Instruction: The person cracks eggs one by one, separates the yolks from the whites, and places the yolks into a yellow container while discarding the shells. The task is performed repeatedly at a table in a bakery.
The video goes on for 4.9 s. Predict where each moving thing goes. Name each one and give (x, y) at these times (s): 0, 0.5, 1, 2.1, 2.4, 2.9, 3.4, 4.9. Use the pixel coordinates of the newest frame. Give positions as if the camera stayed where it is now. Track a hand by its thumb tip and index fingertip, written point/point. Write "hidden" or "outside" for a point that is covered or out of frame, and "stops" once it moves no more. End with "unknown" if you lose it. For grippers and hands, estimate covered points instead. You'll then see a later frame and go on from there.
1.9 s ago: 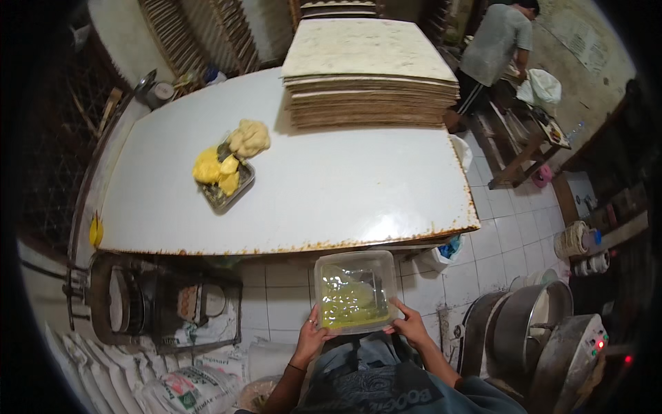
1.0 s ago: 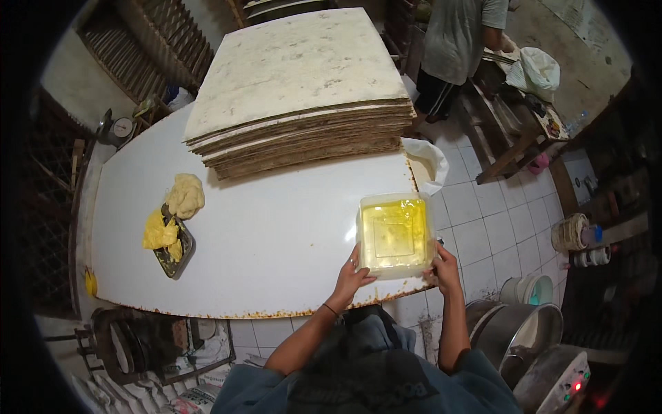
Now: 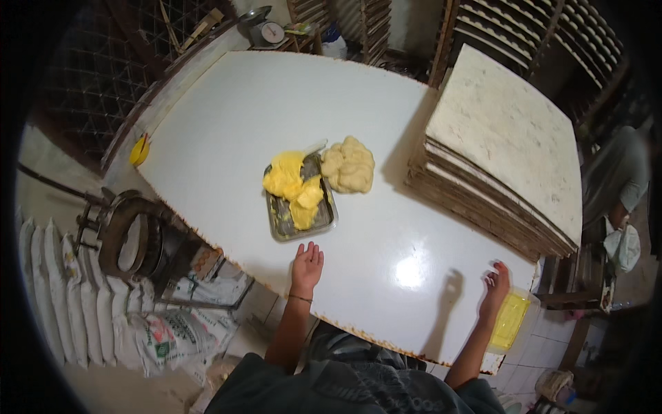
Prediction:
cardboard egg tray: (205, 259) (205, 259) (205, 259) (205, 259) (205, 259) (205, 259) (214, 268) (268, 300)
brown egg: hidden hidden hidden hidden (175, 276) hidden hidden (231, 335)
brown egg: hidden hidden hidden hidden (178, 270) hidden hidden (247, 339)
brown egg: hidden hidden hidden hidden (181, 264) hidden hidden (263, 343)
left hand: (310, 251)/(302, 244) (283, 243)/(277, 235) (271, 246)/(277, 247) (282, 331)/(292, 325) (230, 338)/(235, 331) (207, 302)/(211, 300) (204, 272)/(206, 274) (254, 343)/(232, 323)
right hand: (499, 268)/(496, 262) (343, 188)/(352, 168) (358, 206)/(367, 195) (338, 309)/(336, 305) (259, 318)/(259, 313) (216, 274)/(220, 267) (217, 249)/(227, 244) (312, 352)/(323, 346)

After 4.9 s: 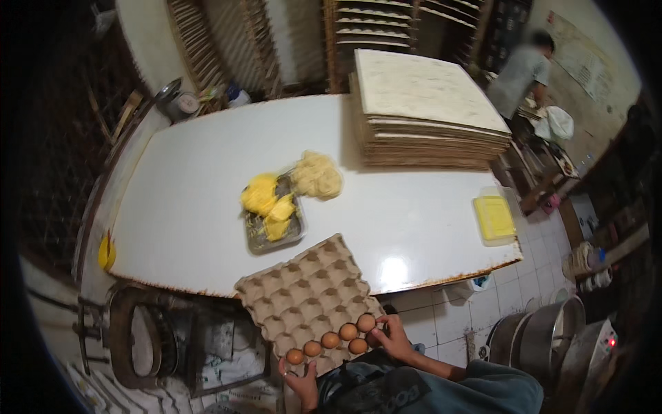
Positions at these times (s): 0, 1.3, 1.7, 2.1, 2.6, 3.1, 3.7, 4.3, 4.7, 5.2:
cardboard egg tray: (309, 304) (446, 223) stops
brown egg: (295, 356) (418, 242) (421, 241) (421, 241) (422, 242) (419, 232) (500, 205) (510, 205) (508, 208) (506, 210)
brown egg: (312, 349) (433, 243) (435, 241) (435, 241) hidden hidden (517, 204) (519, 204) (514, 209) (512, 214)
brown egg: (330, 341) (452, 240) stops
brown egg: (349, 332) (466, 238) stops
brown egg: (366, 323) (478, 238) stops
brown egg: (358, 346) (469, 253) stops
left hand: (317, 362)/(284, 357) (407, 269)/(392, 246) (390, 251)/(376, 237) (408, 251)/(401, 239) (419, 250)/(411, 239) (415, 241)/(404, 232) (489, 200)/(488, 201) (499, 201)/(500, 202) (496, 203)/(498, 204) (494, 204)/(496, 205)
right hand: (374, 331)/(379, 321) (503, 250)/(515, 251) (511, 240)/(521, 231) (519, 226)/(525, 217) (434, 255)/(427, 244) (435, 254)/(429, 245) (520, 202)/(514, 198) (522, 202)/(516, 198) (515, 206)/(511, 203) (516, 210)/(508, 208)

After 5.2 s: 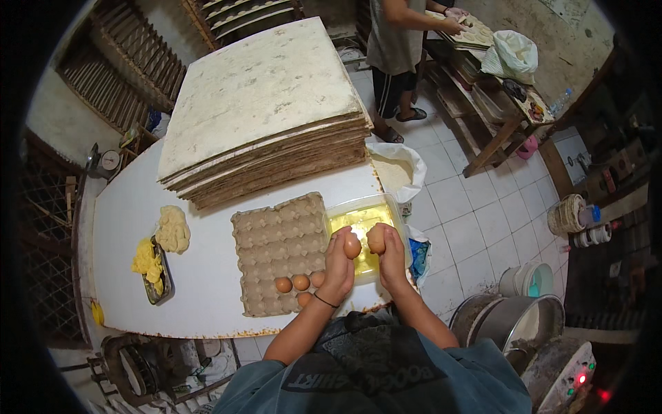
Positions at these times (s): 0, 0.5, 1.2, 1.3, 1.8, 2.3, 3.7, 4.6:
brown egg: (352, 245) (358, 249) (355, 250) (347, 251) (276, 275) (266, 288) stops
brown egg: (376, 240) (375, 246) (379, 246) (386, 243) (389, 242) (364, 250) stops
left hand: (340, 232)/(351, 229) (345, 236)/(355, 232) (344, 238)/(353, 234) (339, 238)/(347, 234) (285, 275)/(276, 265) (308, 271)/(302, 258) (363, 253)/(363, 238) (360, 248)/(363, 233)
right hand: (388, 231)/(376, 226) (384, 235)/(378, 232) (391, 235)/(381, 233) (396, 233)/(387, 231) (395, 241)/(394, 232) (367, 257)/(369, 240) stops

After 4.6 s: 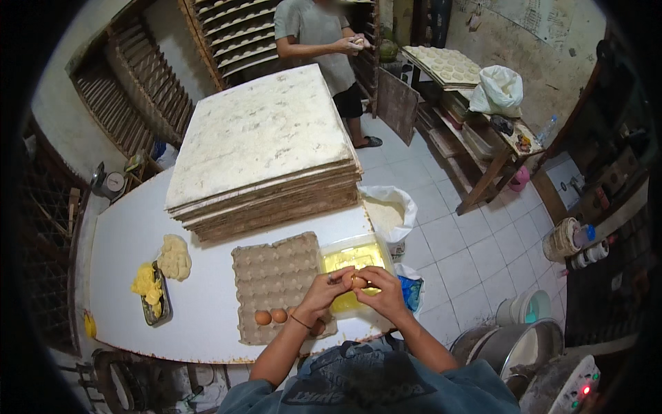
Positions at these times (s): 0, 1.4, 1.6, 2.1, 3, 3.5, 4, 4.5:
brown egg: (356, 280) (366, 265) (366, 263) (365, 265) (368, 267) (371, 272) (363, 269) (361, 269)
brown eggshell half: hidden (331, 263) (340, 265) (348, 265) (340, 265) stops
left hand: (351, 282)/(353, 269) (339, 268)/(334, 254) (348, 273)/(342, 258) (348, 272)/(345, 257) (337, 272)/(337, 255) (333, 271)/(336, 256) stops
right hand: (358, 289)/(359, 273) (362, 278)/(373, 263) (364, 275)/(375, 260) (364, 276)/(372, 262) (371, 280)/(367, 269) (374, 282)/(371, 269) (365, 282)/(371, 264) (362, 281)/(366, 266)

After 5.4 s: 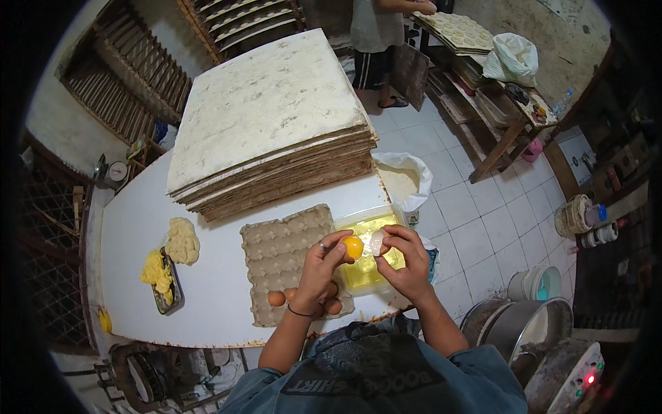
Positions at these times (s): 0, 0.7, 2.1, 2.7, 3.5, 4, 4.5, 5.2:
brown egg: (380, 242) (378, 248) (376, 248) (390, 246) (384, 243) (392, 228) (420, 233) (570, 343)
brown eggshell half: (351, 247) (352, 251) (331, 249) (351, 245) (356, 249) (363, 253) (348, 244) (445, 269)
left hand: (343, 244)/(351, 233) (343, 247)/(352, 236) (340, 250)/(336, 235) (362, 259)/(357, 234) (364, 264)/(361, 240) (368, 266)/(365, 244) (355, 257)/(349, 231) (443, 275)/(444, 259)
right hand: (381, 255)/(386, 238) (380, 261)/(383, 241) (374, 262)/(387, 241) (387, 263)/(399, 236) (382, 260)/(395, 234) (385, 246)/(405, 220) (407, 250)/(434, 229) (554, 342)/(565, 341)

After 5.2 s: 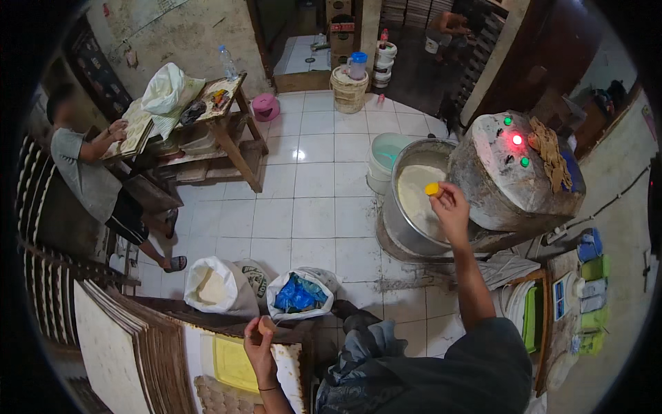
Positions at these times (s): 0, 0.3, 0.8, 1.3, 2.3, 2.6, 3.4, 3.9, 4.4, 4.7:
brown egg: outside outside outside outside outside outside outside outside (238, 404) (232, 377)
brown egg: (434, 189) (434, 167) (420, 190) (295, 296) hidden hidden hidden hidden hidden hidden
brown egg: outside outside outside outside outside outside hidden hidden (226, 366) (223, 369)
brown eggshell half: (266, 326) (282, 304) (289, 292) hidden hidden hidden hidden hidden hidden hidden
left hand: (268, 334)/(256, 323) (290, 306)/(281, 298) (282, 306)/(268, 295) (249, 349)/(232, 343) outside outside outside outside (226, 404)/(229, 402) (220, 375)/(223, 373)
right hand: (423, 207)/(430, 192) (435, 170)/(434, 163) (417, 195)/(416, 188) (313, 276)/(306, 264) outside outside outside/(255, 409) outside (229, 369)/(223, 364) (220, 370)/(214, 360)

